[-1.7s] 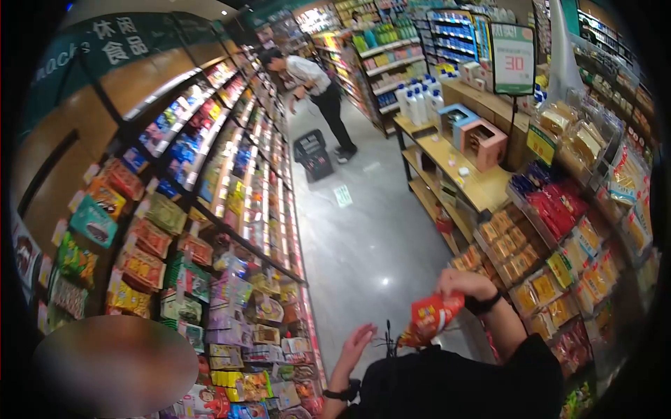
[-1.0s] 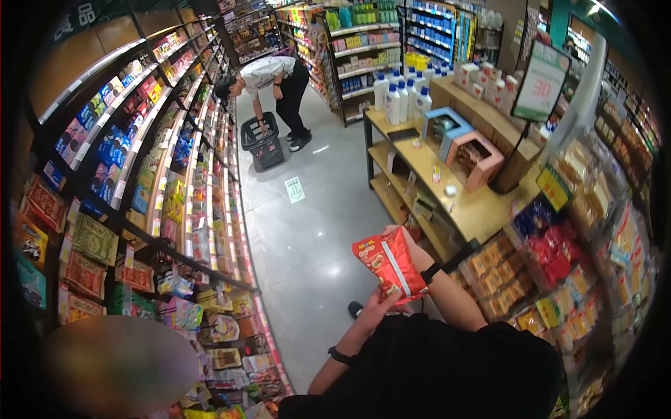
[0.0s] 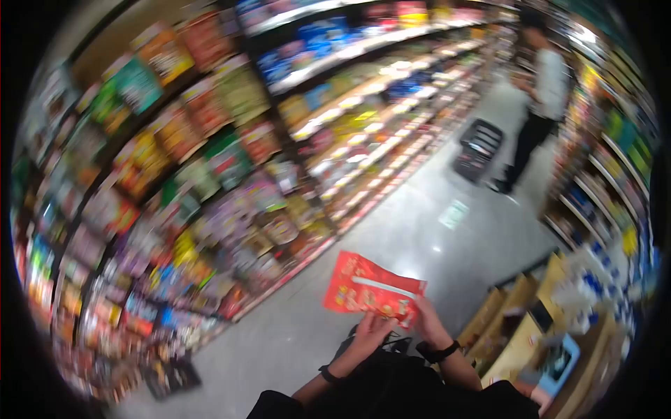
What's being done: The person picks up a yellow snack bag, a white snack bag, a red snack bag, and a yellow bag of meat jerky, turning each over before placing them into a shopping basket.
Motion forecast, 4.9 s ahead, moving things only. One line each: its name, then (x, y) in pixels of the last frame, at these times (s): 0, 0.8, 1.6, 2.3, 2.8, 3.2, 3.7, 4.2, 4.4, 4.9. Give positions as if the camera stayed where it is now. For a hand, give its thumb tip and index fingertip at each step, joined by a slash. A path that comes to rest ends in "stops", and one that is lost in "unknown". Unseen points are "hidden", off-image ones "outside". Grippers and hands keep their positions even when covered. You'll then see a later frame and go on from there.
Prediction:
red snack bag: (374, 289) (253, 333) (201, 293) (164, 243) (145, 210) (144, 205) (150, 203) (151, 210) (148, 207) (145, 196)
left hand: (392, 321)/(392, 308) (231, 346)/(250, 354) (174, 299)/(193, 310) (146, 228)/(148, 225) (129, 199)/(132, 196) (126, 193)/(127, 190) (124, 191)/(127, 188) (127, 195)/(130, 191) (130, 199)/(132, 195) (118, 187)/(118, 185)
right hand: (415, 296)/(400, 292) (246, 345)/(241, 330) (182, 287)/(182, 281) (164, 237)/(149, 231) (154, 220)/(155, 205) (147, 203)/(146, 190) (126, 188)/(120, 180) (120, 184)/(120, 178) (119, 186)/(120, 179) (121, 179)/(120, 174)

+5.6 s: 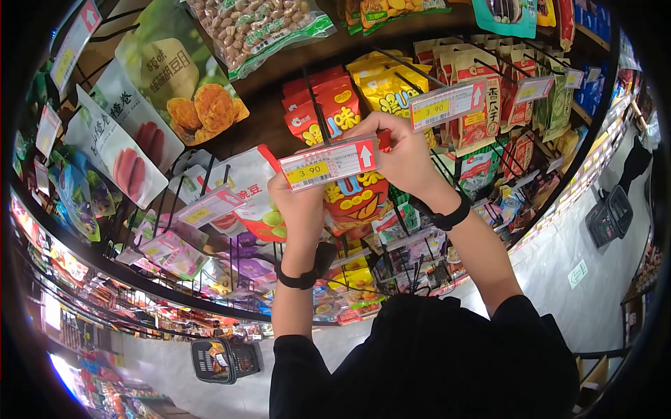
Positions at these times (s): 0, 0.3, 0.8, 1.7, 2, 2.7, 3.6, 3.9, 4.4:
red snack bag: (349, 186) (351, 192) (348, 189) (345, 134) (352, 136) stops
left hand: (326, 168)/(316, 149) (324, 169)/(315, 150) (312, 160)/(303, 146) (335, 159)/(295, 135) (343, 192)/(305, 167) outside/(377, 415) outside outside (175, 399)/(176, 395)
right hand: (351, 147)/(352, 139) (349, 140)/(350, 135) (344, 140)/(347, 131) (338, 141)/(363, 117) (344, 174)/(371, 142) (387, 370)/(386, 364) (306, 411)/(313, 410) (260, 410)/(263, 410) (240, 378)/(246, 376)

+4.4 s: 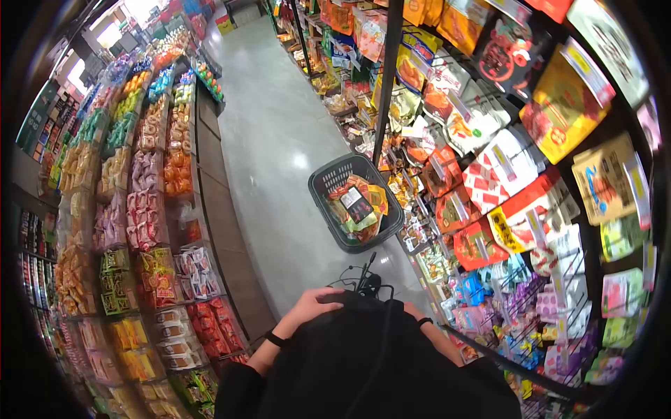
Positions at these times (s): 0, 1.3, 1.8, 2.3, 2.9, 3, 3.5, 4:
red snack bag: (341, 194) (337, 190) (330, 178) (339, 262) outside outside outside outside
left hand: (341, 305)/(343, 292) (283, 206)/(283, 210) (284, 207)/(286, 206) unknown
right hand: (393, 306)/(395, 308) (334, 192)/(332, 197) (325, 185)/(325, 191) unknown

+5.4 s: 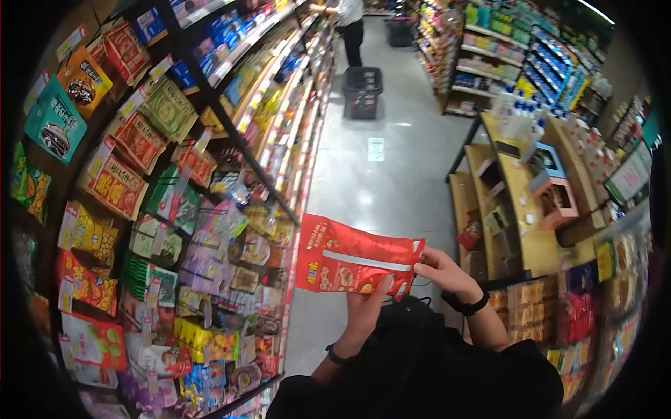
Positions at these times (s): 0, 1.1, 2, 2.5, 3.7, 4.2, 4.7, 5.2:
red snack bag: (359, 260) (314, 257) (257, 381) (184, 383) (106, 298) (99, 294) (96, 296) (98, 299)
left hand: (388, 279)/(381, 264) (353, 218)/(332, 221) (294, 410)/(280, 400) (184, 411)/(166, 395) (89, 289)/(90, 286) (77, 292)/(76, 287) (73, 296)/(69, 296) (72, 300)/(69, 296)
right hand: (416, 264)/(402, 251) (323, 193)/(312, 211) (257, 361)/(249, 366) (196, 378)/(179, 376) (82, 266)/(79, 258) (74, 276)/(76, 274) (67, 274)/(68, 271) (67, 275)/(68, 272)

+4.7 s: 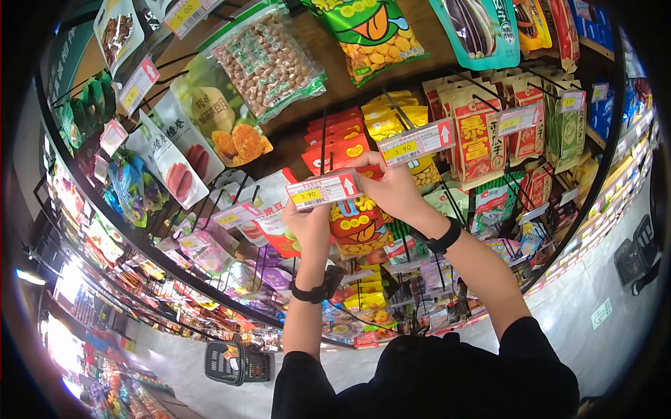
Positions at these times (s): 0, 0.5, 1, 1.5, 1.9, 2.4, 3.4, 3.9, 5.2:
red snack bag: (354, 215) (350, 216) (350, 206) (354, 195) stops
left hand: (325, 193)/(318, 185) (317, 190)/(315, 180) (324, 172)/(317, 165) (332, 215)/(303, 194) outside/(340, 411) outside outside outside outside
right hand: (348, 175)/(350, 169) (344, 172)/(348, 168) (342, 163)/(353, 157) (353, 211)/(376, 171) (351, 400)/(351, 387) outside (380, 405)/(382, 402) (471, 361)/(479, 350) (467, 344)/(469, 350)

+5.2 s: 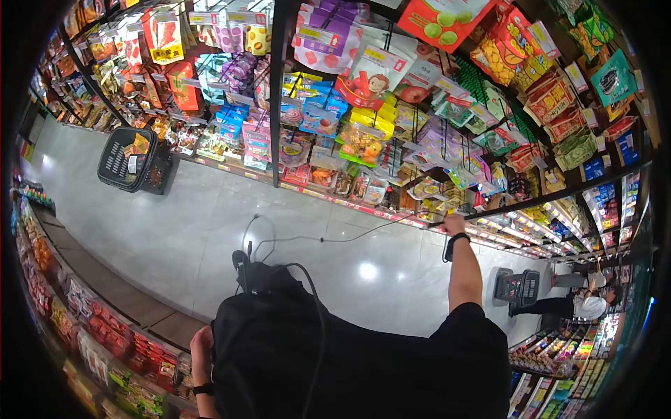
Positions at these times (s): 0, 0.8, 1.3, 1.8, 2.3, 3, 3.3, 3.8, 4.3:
yellow meat jerky bag: (138, 146) (138, 146) (138, 146) (138, 146) (138, 146) (136, 145) (141, 147) (128, 147) (106, 183)
left hand: (200, 330)/(208, 327) (158, 288)/(166, 285) (127, 268)/(133, 269) (152, 304)/(156, 308) (95, 213)/(99, 219) (94, 196)/(97, 196) (94, 198)/(97, 198) (95, 199)/(96, 203) (58, 135)/(69, 138)
right hand: (441, 220)/(442, 225) (320, 281)/(324, 284) (206, 214)/(212, 220) (146, 169)/(150, 171) (117, 158)/(121, 161) (133, 142)/(134, 136) (137, 143)/(140, 142) (119, 152)/(120, 153) (103, 181)/(107, 184)

